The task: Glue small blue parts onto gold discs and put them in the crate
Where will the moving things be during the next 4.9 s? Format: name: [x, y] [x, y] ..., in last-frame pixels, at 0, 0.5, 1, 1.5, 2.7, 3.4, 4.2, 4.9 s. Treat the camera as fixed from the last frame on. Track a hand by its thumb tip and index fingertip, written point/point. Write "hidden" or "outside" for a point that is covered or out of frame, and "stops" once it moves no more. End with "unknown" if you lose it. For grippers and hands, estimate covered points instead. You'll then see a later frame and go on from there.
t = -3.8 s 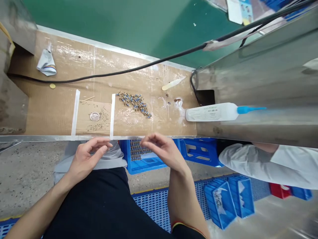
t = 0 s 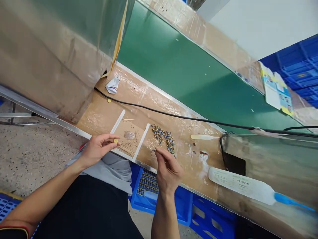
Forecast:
small gold disc: [116, 141] [116, 141] [116, 142] [117, 141] [117, 141] [116, 140] [123, 148] [123, 150]
small blue and gold part: [155, 150] [140, 139] [135, 137] [135, 138] [137, 137] [137, 136] [127, 149] [126, 150]
left hand: [119, 145]/[120, 138] [116, 143]/[120, 139] [118, 146]/[120, 142] [118, 143]/[122, 138] [119, 144]/[122, 138] [117, 143]/[121, 136] [123, 151]/[130, 143] [123, 153]/[131, 145]
right hand: [158, 153]/[156, 150] [143, 141]/[141, 139] [140, 138]/[136, 137] [139, 138]/[135, 137] [142, 140]/[138, 137] [141, 138]/[139, 135] [132, 152]/[131, 149] [131, 152]/[129, 149]

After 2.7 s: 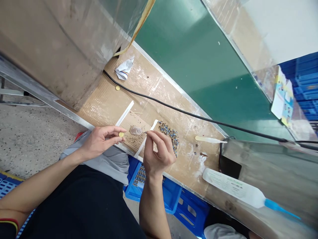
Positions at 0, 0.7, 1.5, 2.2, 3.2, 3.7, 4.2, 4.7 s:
small gold disc: [121, 134] [120, 133] [129, 144] [129, 146] [129, 151] [130, 153] [132, 155] [132, 159]
small blue and gold part: [145, 132] [144, 131] [134, 145] [133, 146] [131, 151] [132, 157] [134, 162] [131, 161]
left hand: [124, 138]/[127, 131] [122, 136]/[126, 130] [129, 147]/[137, 138] [129, 149]/[139, 141] [127, 153]/[138, 146] [127, 154]/[136, 153] [129, 155]/[142, 145] [126, 156]/[145, 147]
right hand: [150, 135]/[146, 133] [149, 133]/[147, 131] [139, 148]/[139, 146] [137, 148]/[137, 146] [134, 156]/[135, 155] [131, 164]/[131, 166] [138, 156]/[141, 153] [135, 156]/[135, 156]

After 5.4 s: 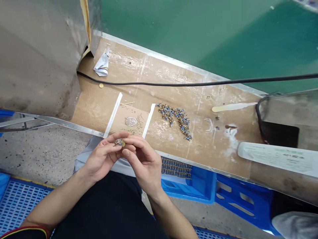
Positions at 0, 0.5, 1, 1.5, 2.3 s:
small gold disc: [123, 143] [131, 142] [172, 165] [169, 174] hidden
small blue and gold part: [119, 142] [127, 141] [174, 166] [171, 174] hidden
left hand: [124, 145]/[127, 134] [132, 142]/[135, 133] [141, 150]/[142, 138] [140, 142]/[139, 129] [133, 142]/[131, 130]
right hand: [124, 149]/[124, 141] [132, 148]/[134, 140] [171, 167]/[176, 162] [168, 175]/[166, 170] [162, 173]/[165, 174]

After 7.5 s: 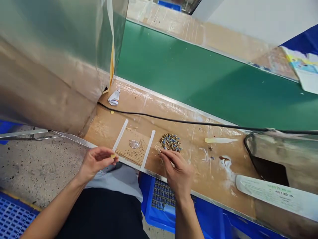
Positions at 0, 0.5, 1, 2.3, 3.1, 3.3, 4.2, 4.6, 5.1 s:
small gold disc: [113, 156] [119, 148] hidden [120, 146] [121, 146] [120, 146] [121, 147] [124, 151] [125, 155]
small blue and gold part: [160, 151] [155, 153] [152, 153] [141, 145] [142, 146] [141, 147] [143, 146] [145, 151] [141, 157]
left hand: [115, 157]/[114, 154] [120, 148]/[120, 145] [122, 146]/[121, 148] [122, 148]/[125, 143] [122, 149]/[125, 143] [122, 149]/[125, 143] [123, 150]/[125, 143] [127, 154]/[128, 147] [127, 156]/[129, 151]
right hand: [162, 154]/[160, 151] [158, 156]/[154, 153] [156, 154]/[154, 151] [146, 147]/[141, 146] [146, 147]/[143, 147] [145, 147]/[141, 147] [147, 146]/[143, 145] [148, 152]/[146, 151] [145, 157]/[144, 155]

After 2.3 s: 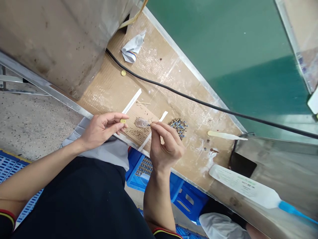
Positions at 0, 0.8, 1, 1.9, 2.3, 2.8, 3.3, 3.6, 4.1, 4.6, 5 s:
small gold disc: [123, 121] [123, 121] [123, 121] [123, 122] [127, 128] [128, 133] [127, 134] [126, 135] [133, 141] [133, 143] [132, 145]
small blue and gold part: [149, 125] [150, 126] [148, 126] [151, 125] [156, 134] [150, 139] [155, 140] [153, 140] [137, 144] stops
left hand: [125, 124]/[129, 118] [125, 125]/[130, 118] [125, 125]/[130, 118] [125, 126]/[130, 118] [131, 133]/[133, 124] [130, 135]/[134, 129] [128, 135]/[132, 135] [130, 138]/[135, 133] [135, 146]/[142, 138] [135, 147]/[144, 138] [132, 147]/[144, 140]
right hand: [154, 128]/[149, 125] [155, 128]/[152, 127] [153, 127]/[149, 126] [156, 127]/[152, 125] [159, 135]/[159, 133] [154, 141]/[156, 139] [160, 140]/[164, 139] [157, 141]/[160, 140] [141, 146]/[142, 146] [141, 146]/[143, 146] [139, 149]/[140, 149]

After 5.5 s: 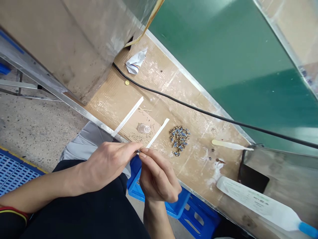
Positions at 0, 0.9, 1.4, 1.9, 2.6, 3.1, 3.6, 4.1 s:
small gold disc: hidden hidden [140, 157] [145, 165] [158, 170] [150, 184] hidden hidden
small blue and gold part: [138, 152] [139, 156] [141, 160] [145, 167] [159, 172] [152, 184] hidden hidden
left hand: [134, 154]/[147, 146] [135, 154]/[145, 154] [135, 154]/[151, 147] [138, 158]/[168, 147] [151, 168]/[155, 148] [147, 165]/[148, 145] [145, 165]/[145, 147] [142, 165]/[145, 146]
right hand: [142, 158]/[142, 155] [138, 167]/[140, 167] [148, 158]/[152, 155] [144, 158]/[145, 160] [157, 172]/[162, 169] [148, 179]/[149, 181] [145, 178]/[148, 179] [144, 178]/[147, 180]

